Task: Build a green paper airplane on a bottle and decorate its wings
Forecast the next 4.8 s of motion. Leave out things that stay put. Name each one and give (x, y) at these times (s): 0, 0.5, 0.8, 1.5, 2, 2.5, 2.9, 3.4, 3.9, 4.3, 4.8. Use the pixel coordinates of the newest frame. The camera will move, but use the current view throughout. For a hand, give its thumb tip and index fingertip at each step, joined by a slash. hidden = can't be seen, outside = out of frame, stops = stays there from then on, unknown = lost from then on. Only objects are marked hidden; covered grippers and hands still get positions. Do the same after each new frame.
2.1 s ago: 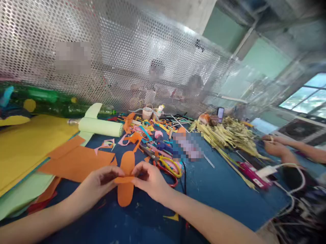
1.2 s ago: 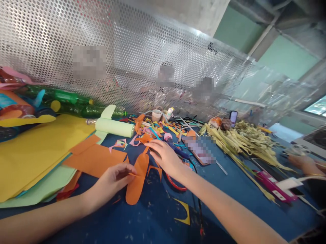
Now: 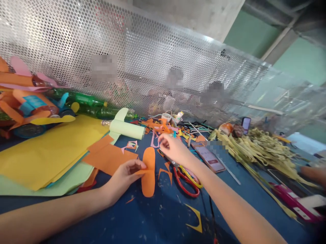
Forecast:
orange paper tail piece: (148, 172) (148, 173) (148, 169) (159, 158) (163, 157) (174, 147) (183, 143) (161, 159) (155, 168) (155, 170) (154, 160)
bottle airplane wrapped in light green paper: (125, 129) (125, 129) (125, 129) (125, 129) (128, 130) (138, 143) (142, 117) (129, 174) (130, 178) (130, 174) (130, 174)
large orange paper sheet: (111, 159) (111, 159) (111, 159) (111, 159) (111, 159) (112, 185) (118, 192) stops
left hand: (147, 171)/(145, 170) (148, 174)/(145, 171) (146, 171)/(144, 170) (141, 151)/(145, 144) (130, 137)/(136, 126) (146, 150)/(150, 135) (151, 125)/(150, 106) (143, 181)/(149, 157) (154, 169)/(159, 155) (155, 166)/(149, 165) (152, 157)/(151, 156)
right hand: (163, 145)/(158, 142) (153, 172)/(154, 165) (154, 172)/(153, 172) (163, 157)/(165, 155) (165, 156)/(167, 155) (176, 149)/(175, 144) (182, 147)/(182, 140) (165, 160)/(165, 157) (158, 168)/(158, 165) (181, 154)/(183, 149) (185, 158)/(185, 154)

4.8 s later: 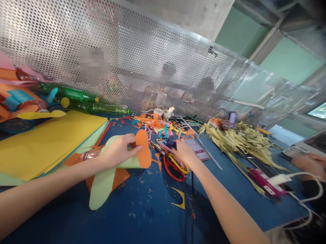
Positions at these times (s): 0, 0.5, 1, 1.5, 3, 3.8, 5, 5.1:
orange paper tail piece: (143, 149) (138, 134) (139, 134) (139, 134) (140, 134) (141, 138) (146, 153) (145, 153)
blue hot glue gun: (172, 144) (163, 142) (160, 146) (157, 147) (168, 142) (168, 138) hidden hidden
left hand: (141, 146)/(141, 146) (135, 133)/(132, 140) (135, 134)/(132, 141) (135, 135)/(131, 142) (135, 136)/(132, 142) (136, 136)/(133, 143) (132, 143)/(138, 142) (133, 143)/(138, 142)
right hand: (174, 149)/(175, 145) (168, 150)/(170, 158) (165, 155)/(173, 167) (160, 155)/(171, 167) (168, 150)/(181, 166) (169, 142)/(166, 134) (148, 148)/(147, 148) (148, 148)/(149, 149)

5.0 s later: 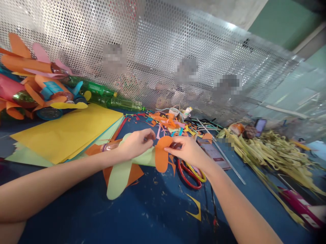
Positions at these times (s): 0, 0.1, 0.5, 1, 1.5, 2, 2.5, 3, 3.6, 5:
orange paper tail piece: (162, 153) (162, 153) (160, 152) (159, 153) (159, 154) (160, 152) (160, 155) (160, 166) (160, 158) (179, 133)
bottle airplane wrapped in light green paper: (134, 157) (134, 157) (134, 157) (134, 157) (134, 157) (134, 157) (134, 157) (133, 161) (134, 157) (159, 121)
left hand: (149, 141)/(154, 141) (150, 142)/(155, 141) (157, 151)/(158, 145) (158, 148)/(156, 146) (158, 149)/(155, 148) (157, 150)/(156, 149) (158, 153)/(156, 148) (155, 165)/(161, 150) (153, 164)/(160, 137) (132, 138)/(140, 127)
right hand: (166, 149)/(164, 148) (165, 149)/(166, 149) (164, 149)/(163, 148) (166, 150)/(167, 150) (166, 151)/(168, 151) (166, 153)/(165, 151) (163, 153)/(161, 147) (161, 162)/(161, 159) (169, 162)/(166, 146) (177, 135)/(179, 124)

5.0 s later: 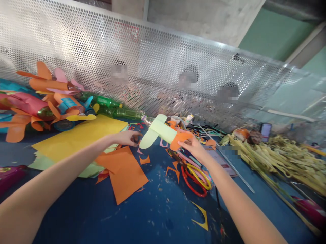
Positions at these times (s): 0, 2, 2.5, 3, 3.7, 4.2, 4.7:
orange paper tail piece: (181, 140) (169, 132) stops
bottle airplane wrapped in light green paper: (161, 129) (151, 133) stops
small orange paper rectangle: (108, 161) (111, 167) (124, 161) (161, 163) (160, 163) (155, 155) hidden
long orange paper strip: hidden hidden hidden (183, 133) (180, 132) (183, 157) (178, 159)
left hand: (137, 146)/(143, 136) (119, 168)/(123, 162) (134, 161)/(134, 160) (162, 155)/(160, 155) (158, 157)/(158, 158) (149, 149)/(157, 148) unknown

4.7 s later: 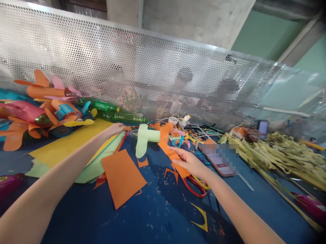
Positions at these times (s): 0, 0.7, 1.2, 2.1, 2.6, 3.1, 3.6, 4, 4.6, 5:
orange paper tail piece: (165, 134) (167, 131) (165, 142) (158, 171) (157, 171) (156, 171) stops
bottle airplane wrapped in light green paper: (148, 135) (148, 132) (147, 127) (156, 149) stops
long orange paper strip: (175, 160) (177, 153) (194, 148) (160, 115) (159, 122) (156, 127) (154, 126) (160, 123) (161, 123) (163, 124)
right hand: (173, 160)/(167, 147) (179, 149)/(177, 138) (192, 140)/(188, 138) (168, 111)/(157, 107) (172, 126)/(162, 121) (165, 125)/(161, 119) (166, 127)/(157, 121) (174, 120)/(172, 116) (171, 124)/(167, 121) (170, 125)/(169, 120)

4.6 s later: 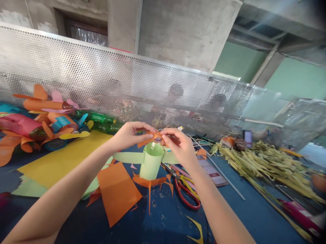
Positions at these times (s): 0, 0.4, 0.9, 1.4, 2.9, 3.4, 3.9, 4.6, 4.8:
left hand: (154, 136)/(157, 134) (154, 138)/(156, 136) (155, 139)/(158, 135) (156, 138)/(157, 134) (160, 138)/(159, 136) (158, 138)/(157, 135) stops

